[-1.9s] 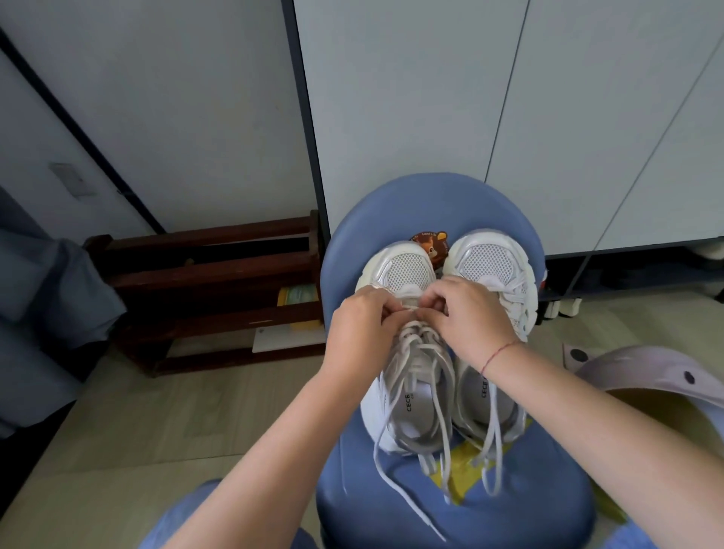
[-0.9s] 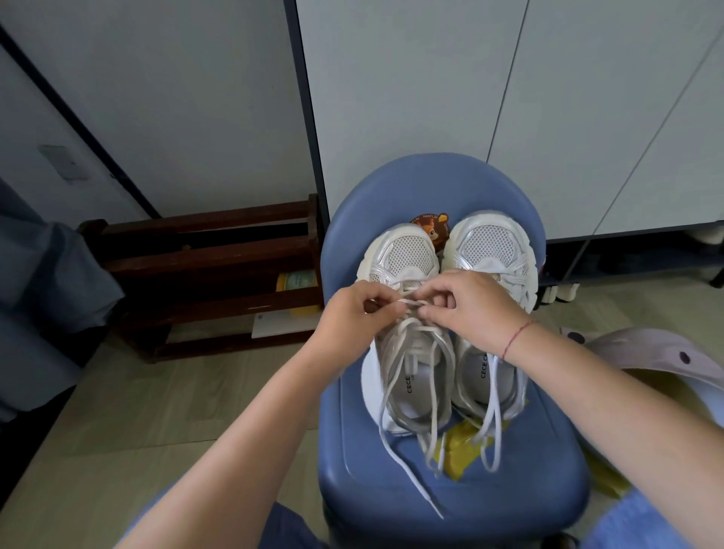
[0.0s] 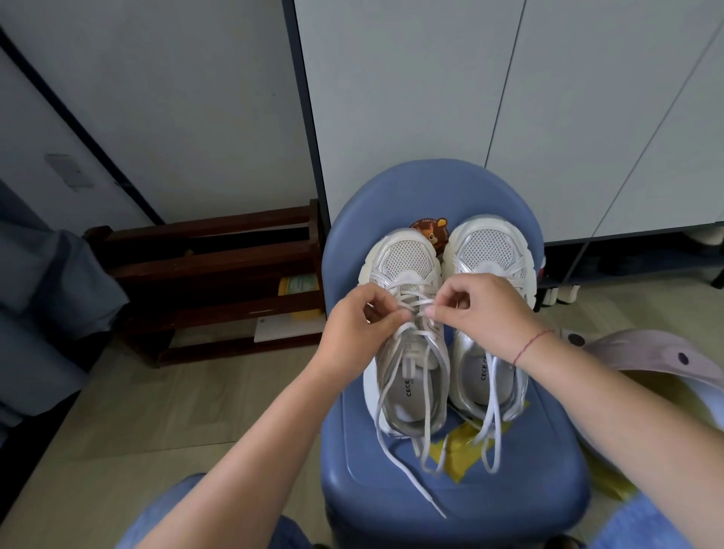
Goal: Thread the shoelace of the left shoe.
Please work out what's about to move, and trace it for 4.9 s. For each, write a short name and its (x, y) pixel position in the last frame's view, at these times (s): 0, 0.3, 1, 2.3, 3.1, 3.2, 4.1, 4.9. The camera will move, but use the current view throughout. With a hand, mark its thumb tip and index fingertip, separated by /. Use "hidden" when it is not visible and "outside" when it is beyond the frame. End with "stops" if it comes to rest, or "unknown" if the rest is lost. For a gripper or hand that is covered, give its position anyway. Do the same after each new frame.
white shoelace: (412, 318) (413, 322) (407, 318) (404, 322) (407, 337) (408, 337) (403, 329) (404, 332)
left hand: (408, 311)/(397, 311) (412, 316)/(409, 315) (381, 305)/(382, 308) (361, 303)/(366, 305) (398, 329)/(401, 324) (398, 327)/(399, 329) (387, 319)/(382, 331) (351, 316)/(373, 333)
right hand: (421, 310)/(433, 310) (416, 312)/(422, 315) (430, 307)/(423, 298) (455, 312)/(450, 308) (413, 339)/(411, 333) (415, 336)/(417, 337) (416, 323)/(418, 321) (456, 313)/(454, 323)

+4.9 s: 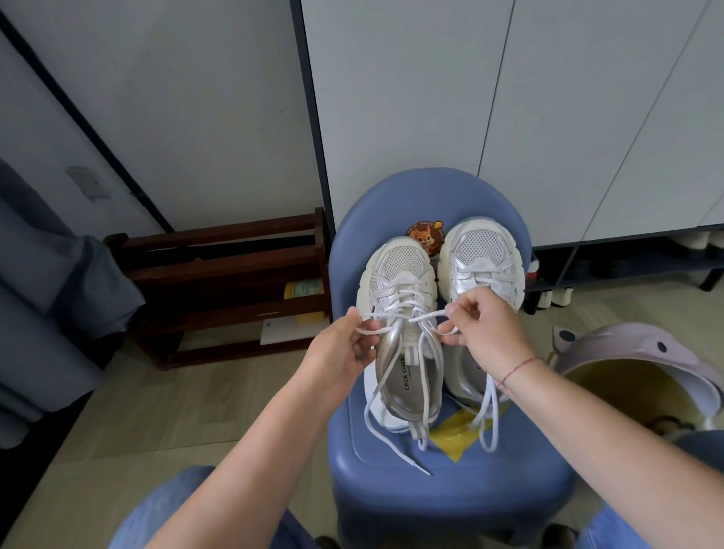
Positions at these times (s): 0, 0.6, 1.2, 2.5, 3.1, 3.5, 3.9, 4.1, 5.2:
white sneaker: (400, 333) (408, 344) (394, 303) (404, 302) (403, 302) (404, 300) (404, 301) (403, 301) (400, 307)
white shoelace: (405, 321) (417, 344) (413, 329) (422, 342) (412, 339) (410, 339) (416, 366) (419, 364) (457, 323)
left hand: (357, 308)/(376, 322) (383, 293)/(366, 311) (387, 278)/(374, 291) (401, 267)/(381, 284) (402, 271)/(404, 288) (398, 267)/(397, 287) (397, 271)/(402, 289) (397, 271)/(404, 289) (444, 301)/(459, 343)
right hand: (451, 303)/(449, 313) (426, 372)/(445, 379) (416, 375)/(434, 366) (432, 476)/(438, 481) (408, 358)/(401, 361) (396, 353)/(395, 362) (414, 479)/(427, 494) (426, 449)/(436, 464) (502, 298)/(516, 290)

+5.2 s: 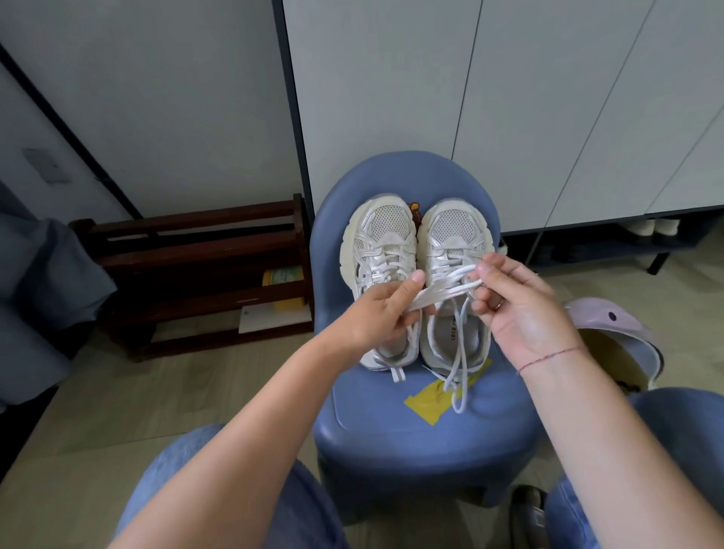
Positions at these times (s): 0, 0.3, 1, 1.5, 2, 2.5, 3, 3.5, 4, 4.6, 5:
white shoelace: (433, 291) (422, 295) (417, 310) (399, 307) (396, 307) (393, 314) (392, 301) (393, 306) (395, 300) (392, 306) (392, 306)
left hand: (421, 270)/(435, 310) (400, 273)/(418, 277) (414, 279)/(411, 281) (363, 226)/(395, 243) (387, 233)/(374, 250) (373, 230)/(374, 248) (363, 227)/(374, 247) stops
right hand: (474, 267)/(485, 259) (450, 285)/(437, 291) (412, 289)/(407, 314) (407, 318)/(405, 342) (389, 322)/(385, 321) (410, 319)/(379, 332) (354, 325)/(370, 348) (377, 351)/(387, 330) (366, 342)/(380, 352) (376, 363)/(375, 359) (375, 363)/(376, 339)

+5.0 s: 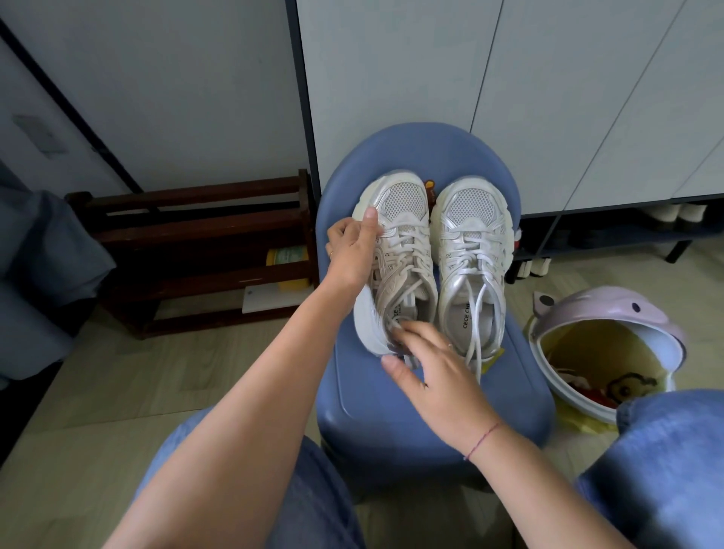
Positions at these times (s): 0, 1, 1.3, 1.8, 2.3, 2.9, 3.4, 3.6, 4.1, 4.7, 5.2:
white shoelace: (403, 292) (403, 278) (399, 239) stops
white shoelace: (474, 285) (474, 285) (474, 285) (488, 273) (488, 257) (484, 256) (486, 255) (485, 257) (485, 257) (488, 257) (488, 262)
left hand: (372, 209)/(388, 230) (375, 216)/(361, 226) (381, 207)/(359, 222) (381, 214)/(359, 215) (468, 244)/(465, 242) (456, 241)/(451, 247) (469, 250)/(464, 253) (474, 258)/(466, 263) (456, 237)/(454, 242) (461, 251)/(453, 247) (470, 258)/(463, 259)
right hand: (386, 354)/(385, 326) (405, 286)/(409, 315) (393, 284)/(395, 289) (477, 238)/(472, 236) (478, 242)/(485, 238) (473, 238)/(475, 241) (474, 252)/(473, 244) (474, 249)/(464, 242) (474, 248)/(469, 246) (484, 249)/(495, 249) (469, 261)/(477, 260)

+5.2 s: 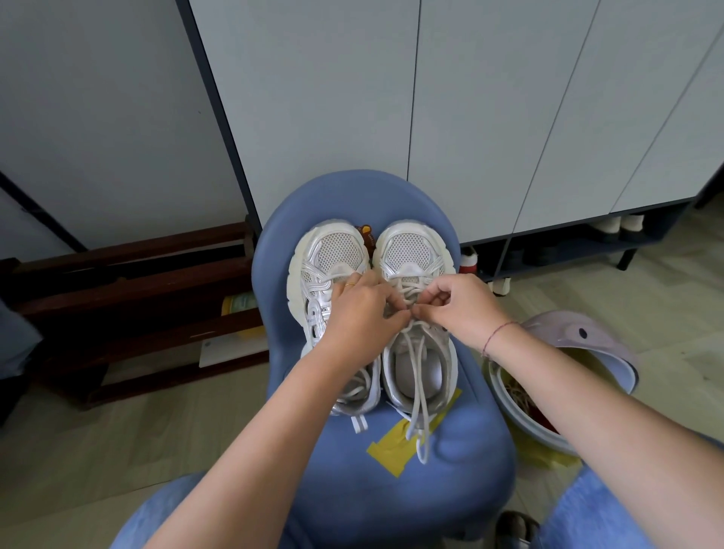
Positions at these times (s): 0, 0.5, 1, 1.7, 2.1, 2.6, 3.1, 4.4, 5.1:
left hand: (409, 305)/(403, 305) (390, 298)/(393, 305) (398, 307)/(406, 299) (383, 293)/(400, 301) (404, 292)/(393, 313) (383, 299)/(402, 308) (415, 323)/(417, 309) (367, 296)/(378, 302) (368, 294)/(371, 308)
right hand: (409, 307)/(416, 307) (437, 295)/(437, 304) (424, 303)/(431, 305) (449, 307)/(452, 312) (441, 309)/(447, 317) (449, 303)/(454, 308) (427, 324)/(427, 319) (461, 316)/(459, 318) (453, 313)/(450, 321)

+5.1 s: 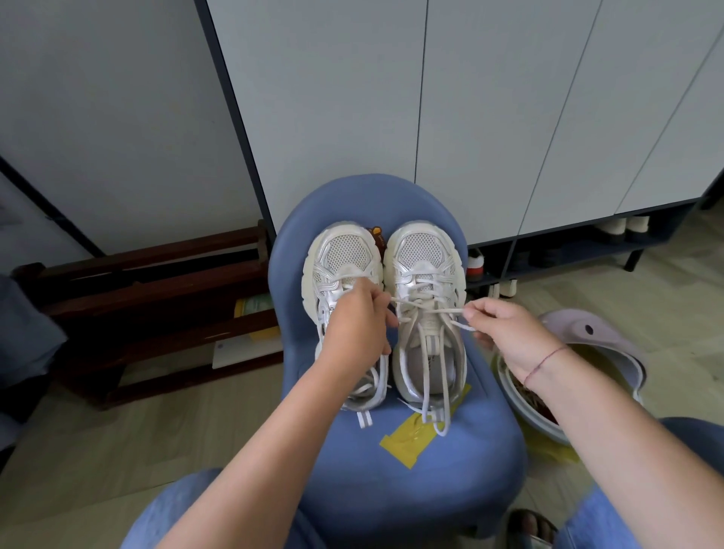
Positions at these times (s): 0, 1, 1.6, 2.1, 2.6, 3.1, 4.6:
white shoelace: (429, 312) (430, 327) (432, 338) (423, 334) (424, 357) (435, 365) (455, 310)
left hand: (380, 290)/(384, 303) (407, 280)/(417, 288) (402, 279)/(418, 289) (402, 280)/(418, 288) (405, 276)/(417, 295) (403, 281)/(418, 287) (442, 321)/(443, 336)
right hand: (462, 309)/(459, 316) (437, 378)/(427, 389) (468, 370)/(461, 364) (427, 373)/(421, 391) (419, 487)/(421, 502) (438, 405)/(463, 383) (503, 283)/(495, 287)

